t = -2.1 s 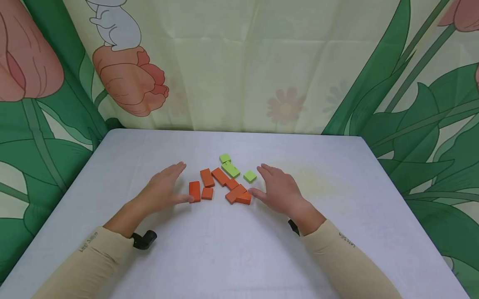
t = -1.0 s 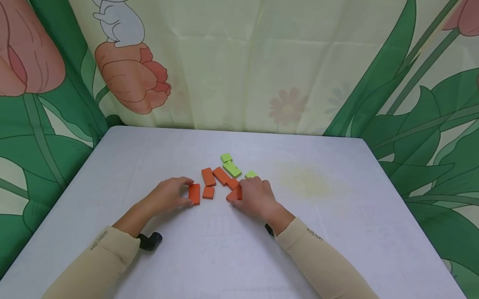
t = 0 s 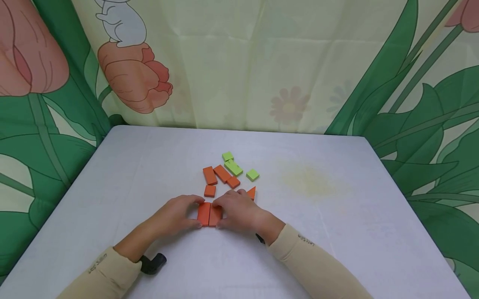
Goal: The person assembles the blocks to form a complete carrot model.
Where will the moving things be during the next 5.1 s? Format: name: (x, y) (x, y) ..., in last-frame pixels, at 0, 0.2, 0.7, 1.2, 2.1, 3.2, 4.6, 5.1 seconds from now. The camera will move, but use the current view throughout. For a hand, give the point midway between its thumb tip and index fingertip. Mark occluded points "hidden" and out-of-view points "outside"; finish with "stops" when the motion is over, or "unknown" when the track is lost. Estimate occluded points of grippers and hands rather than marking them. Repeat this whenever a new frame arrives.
orange rectangular block: (222, 174) (222, 174) (222, 174) (220, 172) (225, 192) (226, 212) stops
left hand: (204, 214) (203, 214) (198, 214) (198, 214) (199, 214) (203, 214) (208, 211) (216, 189)
right hand: (217, 216) (215, 217) (209, 214) (221, 186) (230, 196) (227, 214) stops

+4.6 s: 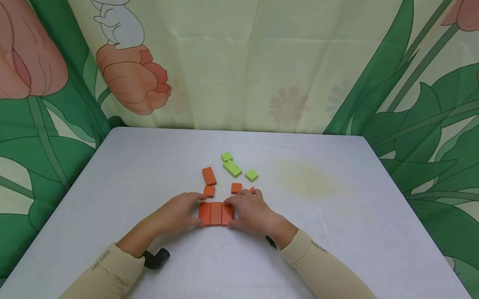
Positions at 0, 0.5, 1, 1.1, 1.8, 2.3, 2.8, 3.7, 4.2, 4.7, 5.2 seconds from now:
orange square block: (209, 191) (209, 191) (210, 189) (210, 189) (198, 189) stops
green rectangular block: (232, 168) (232, 168) (232, 168) (232, 168) (232, 168) (234, 171) (221, 183) (216, 195) stops
left hand: (207, 211) (215, 190) (218, 187) (218, 187) (226, 171) (233, 168) (217, 181) (213, 196) (213, 198) (210, 211) (209, 213)
right hand: (227, 216) (227, 216) (228, 216) (228, 215) (228, 216) (228, 216) (227, 216) (227, 215) (227, 215) (227, 215) (251, 176)

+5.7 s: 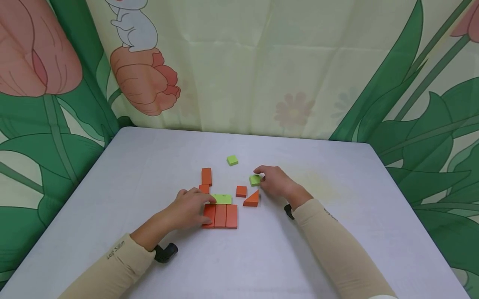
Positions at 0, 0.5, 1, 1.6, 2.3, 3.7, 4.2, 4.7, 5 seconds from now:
green square block: (255, 179) (252, 181) (251, 178) (233, 187) (234, 191) (237, 195) stops
green square block: (232, 159) (232, 159) (232, 159) (232, 159) (232, 159) (234, 161) (234, 164) (230, 168) (225, 174)
left hand: (215, 214) (215, 214) (215, 215) (215, 215) (215, 215) (234, 160) (232, 163) (232, 166) (225, 170)
right hand: (261, 178) (256, 180) (251, 177) (234, 186) (235, 191) (233, 205) stops

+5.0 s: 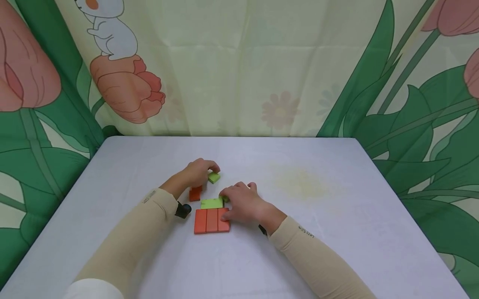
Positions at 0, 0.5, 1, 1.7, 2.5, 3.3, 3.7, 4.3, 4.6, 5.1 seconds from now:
orange square block: (195, 196) (195, 196) (192, 201) (183, 211) (183, 212) hidden hidden hidden hidden hidden
green square block: (214, 177) (213, 179) (202, 187) (191, 195) (199, 196) stops
left hand: (214, 173) (217, 179) (206, 187) (195, 196) (204, 197) (204, 202) stops
right hand: (222, 208) (222, 208) (222, 208) (221, 208) (222, 208) (221, 207) (230, 200) (235, 193) stops

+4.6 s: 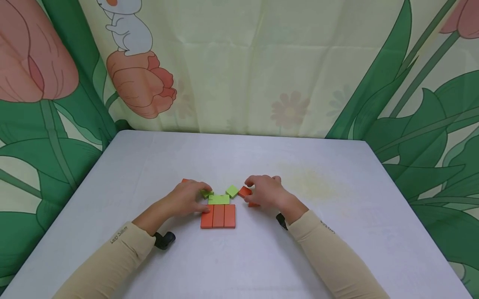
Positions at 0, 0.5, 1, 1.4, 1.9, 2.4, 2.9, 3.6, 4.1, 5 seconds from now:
orange square block: hidden hidden hidden hidden hidden hidden hidden hidden (190, 203) (188, 216)
orange square block: (245, 192) (244, 193) (246, 203) (245, 221) (237, 241) (227, 237) (224, 232) stops
left hand: (212, 202) (212, 202) (212, 202) (212, 202) (212, 202) (212, 202) (212, 202) (210, 201) (195, 202) (187, 216)
right hand: (247, 192) (246, 192) (250, 202) (250, 220) (241, 241) (230, 235) (225, 227) (227, 206) stops

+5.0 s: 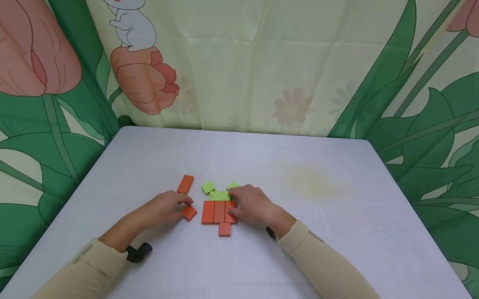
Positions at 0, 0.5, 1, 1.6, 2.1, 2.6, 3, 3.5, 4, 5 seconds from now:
orange rectangular block: (186, 184) (186, 184) (186, 184) (186, 184) (186, 184) (187, 181) (185, 183) (192, 196) (210, 222) (222, 242)
orange square block: (189, 213) (192, 230) (208, 234) (214, 229) (214, 230) (214, 230) (214, 230) (214, 230) (214, 230) hidden
left hand: (188, 212) (192, 231) (208, 235) (213, 230) (192, 192) (186, 185) (183, 187) (190, 199) (207, 226) (221, 246)

